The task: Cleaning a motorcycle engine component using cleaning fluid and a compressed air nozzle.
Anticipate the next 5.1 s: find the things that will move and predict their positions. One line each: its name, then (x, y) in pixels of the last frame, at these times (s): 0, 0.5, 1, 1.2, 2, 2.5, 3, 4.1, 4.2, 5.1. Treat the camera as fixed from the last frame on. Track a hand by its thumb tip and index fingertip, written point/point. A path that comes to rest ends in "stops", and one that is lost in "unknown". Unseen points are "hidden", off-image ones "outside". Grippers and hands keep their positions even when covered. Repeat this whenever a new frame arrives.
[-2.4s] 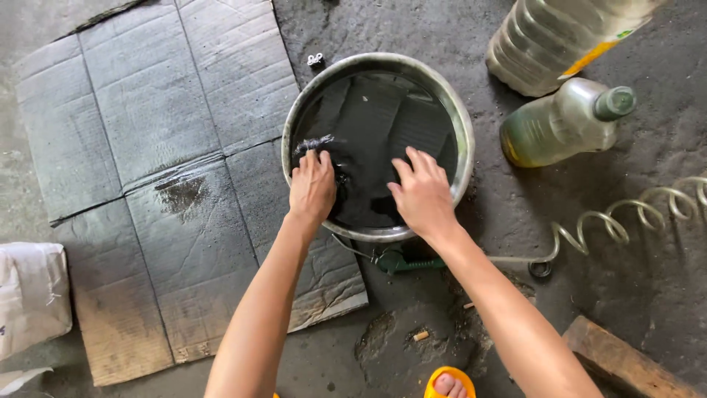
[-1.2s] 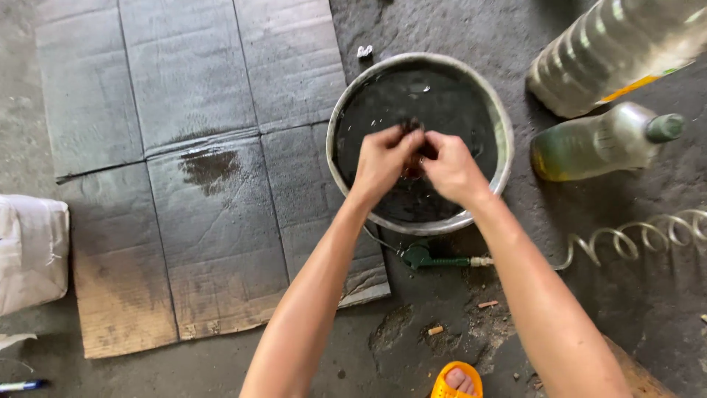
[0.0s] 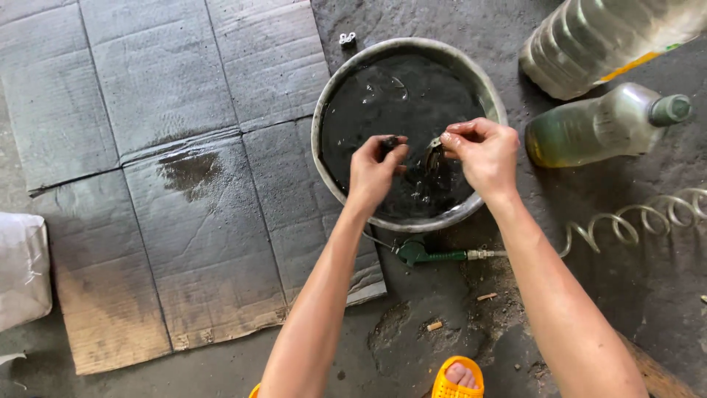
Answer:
bunch of curved dark metal engine parts: (387, 147) (379, 148) (372, 149) (367, 149) (376, 160) (382, 156) (397, 173) (381, 163) (382, 164) (376, 168)
left hand: (406, 147)/(400, 139) (405, 166)/(399, 145) (386, 149)/(379, 143) (379, 150)/(374, 143) (392, 160)/(385, 151) (399, 156)/(389, 147) (375, 139)/(410, 151) (401, 165)/(393, 156) (399, 163)/(391, 155) (392, 163)/(385, 154)
right hand: (445, 135)/(454, 130) (443, 128)/(447, 123) (398, 102)/(410, 84) (412, 109)/(417, 94) (432, 105)/(435, 94) (456, 135)/(450, 117) (400, 143)/(399, 127) (465, 144)/(464, 135) (459, 137)/(459, 130) (457, 165)/(459, 141)

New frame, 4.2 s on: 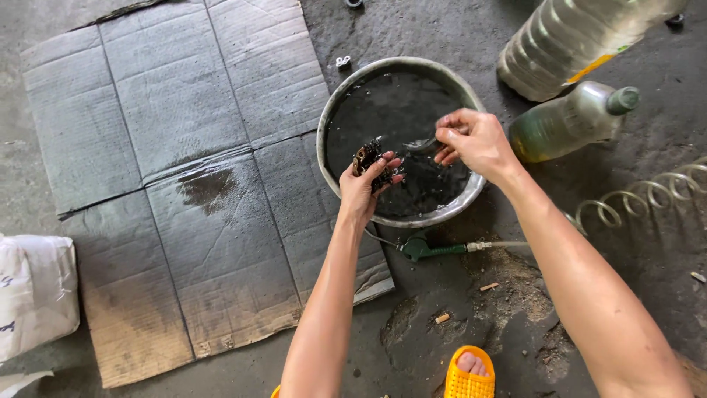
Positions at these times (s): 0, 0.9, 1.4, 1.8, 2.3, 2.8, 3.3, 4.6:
bunch of curved dark metal engine parts: (371, 163) (366, 166) (372, 164) (381, 165) (385, 169) (394, 168) (394, 177) (370, 172)
left hand: (386, 161)/(380, 154) (380, 161)/(374, 153) (389, 163)/(381, 154) (392, 157)/(391, 153) (354, 136)/(396, 145) (380, 142)/(394, 150) (354, 141)/(406, 153) (378, 169)/(373, 156)
right hand: (440, 133)/(440, 128) (444, 163)/(444, 140) (444, 156)/(447, 142) (420, 162)/(413, 137) (396, 170)/(391, 150) (404, 162)/(390, 142) (389, 158)/(390, 136) (430, 155)/(433, 138)

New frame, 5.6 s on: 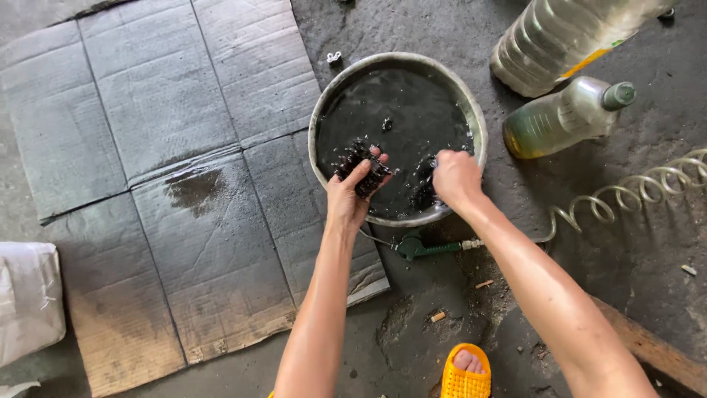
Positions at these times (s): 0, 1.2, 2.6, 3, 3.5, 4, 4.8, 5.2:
bunch of curved dark metal engine parts: (362, 170) (361, 169) (379, 159) (376, 168) (364, 168) (362, 165) (365, 162) (367, 157)
left hand: (368, 162)/(364, 149) (365, 161)/(360, 150) (382, 152)/(377, 151) (375, 150)/(370, 152) (361, 150)/(360, 151) (360, 148)/(357, 151) (339, 141)/(353, 142) (343, 135)/(351, 133)
right hand: (442, 168)/(442, 165) (436, 156)/(431, 139) (403, 155)/(397, 142) (407, 163)/(400, 153) (415, 189)/(417, 173) (434, 166)/(435, 152) (393, 128)/(401, 117) (434, 121)/(424, 96)

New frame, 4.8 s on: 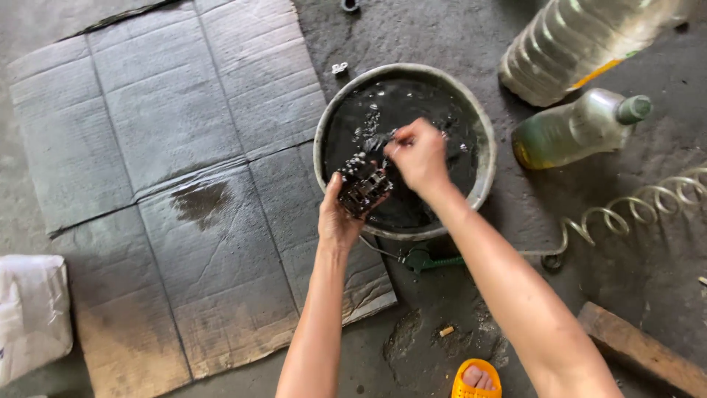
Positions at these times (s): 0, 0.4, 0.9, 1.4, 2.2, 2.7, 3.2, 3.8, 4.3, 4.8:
bunch of curved dark metal engine parts: (363, 186) (367, 182) (370, 184) (372, 186) (363, 193) (363, 201) (368, 200) (367, 196) (366, 195) (380, 187)
left hand: (337, 165)/(352, 165) (341, 161)/(349, 157) (348, 161)/(353, 161) (353, 166)/(363, 166) (338, 170)/(353, 169) (342, 184)/(351, 179) (347, 182)/(354, 178) (345, 177)/(351, 174) (339, 172)/(353, 171) (339, 174)/(386, 169)
right hand: (391, 149)/(400, 138) (433, 140)/(422, 115) (453, 148)/(453, 144) (440, 142)/(448, 142) (425, 201)/(427, 181) (422, 179)/(432, 172) (438, 166)/(436, 156) (415, 189)/(409, 181) (448, 171)/(439, 149) (395, 174)/(405, 195)

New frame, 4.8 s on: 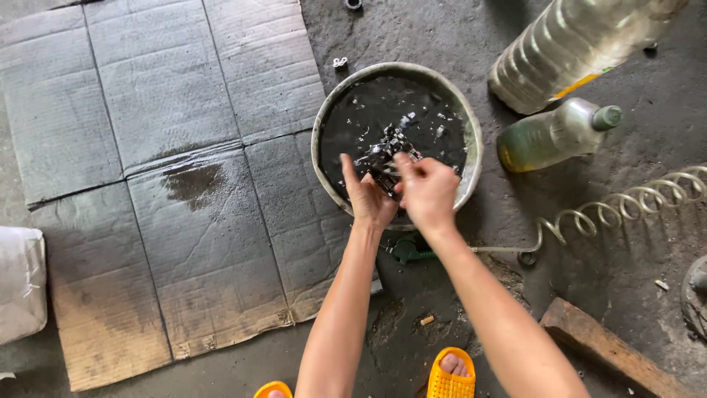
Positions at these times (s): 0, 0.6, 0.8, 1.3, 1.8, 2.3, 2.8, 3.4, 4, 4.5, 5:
bunch of curved dark metal engine parts: (382, 172) (385, 167) (382, 167) (384, 169) (384, 167) (375, 165) (368, 163) (377, 165) (382, 171) (380, 186) (391, 169)
left hand: (345, 157)/(388, 157) (329, 162)/(366, 161) (349, 149)/(374, 151) (368, 159)/(383, 147) (367, 158)/(382, 146) (353, 145)/(365, 140) (346, 143)/(357, 141) (357, 149)/(366, 143) (340, 145)/(381, 146) (336, 155)/(386, 154) (333, 145)/(391, 152)
right hand: (399, 157)/(405, 179) (370, 188)/(385, 195) (408, 148)/(415, 162) (417, 107)/(408, 89) (441, 91)/(447, 81) (399, 135)/(399, 118) (422, 133)/(418, 120) (455, 129)/(451, 116) (405, 137)/(393, 142) (362, 161)/(366, 167) (371, 189)/(405, 148)

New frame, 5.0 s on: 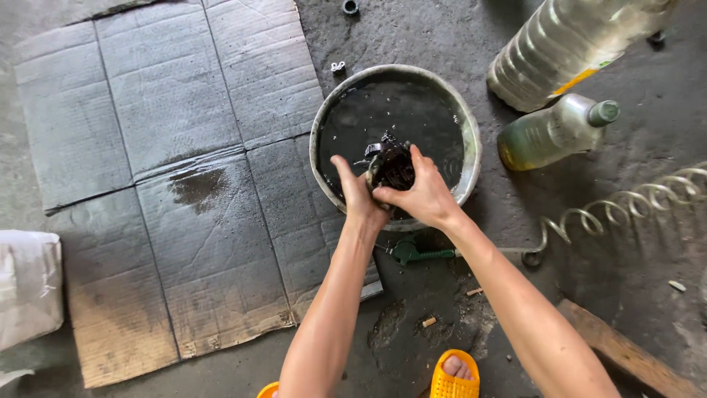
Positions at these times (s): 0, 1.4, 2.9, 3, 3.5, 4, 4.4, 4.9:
bunch of curved dark metal engine parts: (392, 172) (383, 160) (382, 137) (380, 129) (369, 125) (291, 113) (255, 148) (266, 151)
green air blow gun with coiled hose: (411, 252) (411, 252) (411, 252) (411, 252) (411, 252) (417, 289) (357, 210) (347, 204)
left hand: (331, 151)/(392, 154) (391, 143)/(369, 143) (410, 146)/(374, 115) (404, 140)/(368, 103) (390, 147)/(363, 101) (325, 143)/(272, 92) (291, 169)/(249, 132) (298, 174)/(260, 135)
right hand: (371, 194)/(408, 150) (387, 182)/(390, 160) (415, 175)/(432, 158) (413, 173)/(423, 175) (425, 259)/(424, 241) (429, 295)/(431, 282) (354, 225)/(362, 229) (335, 213)/(353, 240)

